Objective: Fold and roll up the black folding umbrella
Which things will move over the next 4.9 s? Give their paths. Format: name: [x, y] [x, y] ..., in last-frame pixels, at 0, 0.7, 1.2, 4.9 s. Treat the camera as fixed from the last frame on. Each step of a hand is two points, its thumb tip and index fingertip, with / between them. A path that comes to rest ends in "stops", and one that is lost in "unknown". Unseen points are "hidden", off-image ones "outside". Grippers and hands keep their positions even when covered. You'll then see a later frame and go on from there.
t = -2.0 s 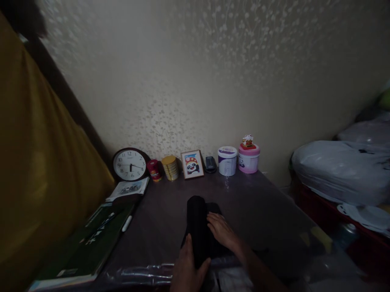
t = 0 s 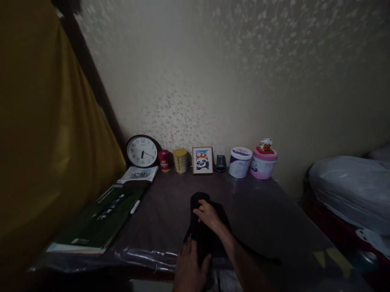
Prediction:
right hand: [196, 210]/[197, 201] [202, 221]/[196, 221] [200, 201]/[197, 195] [240, 223]/[235, 227]

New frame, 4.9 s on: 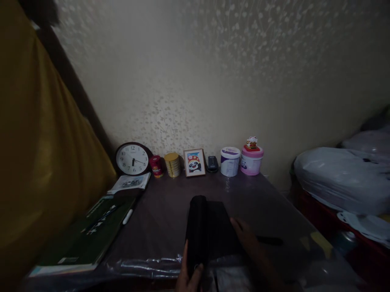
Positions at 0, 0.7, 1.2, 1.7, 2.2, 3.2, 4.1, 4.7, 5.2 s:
black folding umbrella: [201, 230] [199, 228] [198, 232] [196, 232] [195, 224] [199, 225] [199, 226] [198, 229] [196, 229]
left hand: [202, 259]/[187, 241] [199, 252]/[186, 238] [197, 255]/[188, 243] [196, 260]/[191, 241] [193, 258]/[194, 234] [194, 258]/[196, 232] [195, 258]/[193, 232] stops
right hand: [232, 219]/[228, 223] [207, 205]/[206, 205] [187, 213]/[189, 207] [184, 215]/[183, 216] [188, 221]/[183, 223] [223, 206]/[219, 204] [217, 210]/[216, 213] [190, 208]/[193, 201] [186, 208]/[191, 200]

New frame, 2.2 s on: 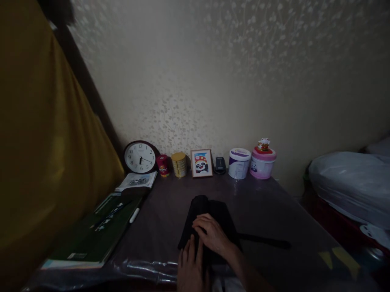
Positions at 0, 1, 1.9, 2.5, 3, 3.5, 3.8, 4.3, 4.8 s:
right hand: [196, 226]/[190, 228] [232, 212]/[227, 209] [226, 216]/[224, 218] [197, 212]/[200, 204] [193, 211]/[198, 203] [191, 213]/[195, 202] [201, 220]/[196, 219] [199, 201]/[195, 199] [192, 242]/[186, 246]

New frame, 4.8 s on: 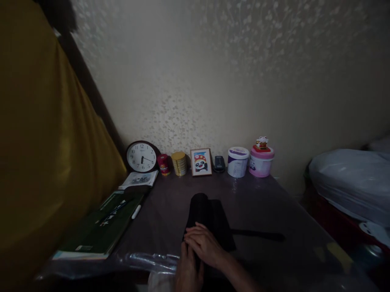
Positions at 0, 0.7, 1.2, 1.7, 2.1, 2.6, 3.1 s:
black folding umbrella: [204, 224] [203, 226] [203, 227] [198, 226] [198, 230] [198, 233] [198, 228]
right hand: [189, 236]/[184, 239] [227, 210]/[223, 210] [216, 209]/[216, 211] unknown

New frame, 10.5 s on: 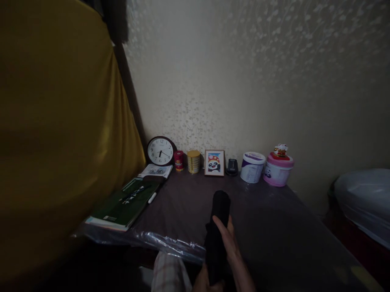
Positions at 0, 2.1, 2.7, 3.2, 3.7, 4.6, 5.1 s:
black folding umbrella: [217, 231] [216, 230] [213, 227] [211, 227] [208, 224] [210, 230] [208, 230]
left hand: [224, 281]/[214, 257] [214, 275]/[203, 239] [217, 252]/[206, 225] [209, 251]/[203, 224] [205, 247]/[202, 223] [207, 255]/[206, 228] [201, 255]/[197, 228]
right hand: [217, 218]/[222, 210] [214, 220]/[220, 214] [212, 218]/[224, 208] [210, 221]/[206, 222] [219, 223]/[217, 227] [206, 219]/[204, 222] [220, 212]/[216, 213]

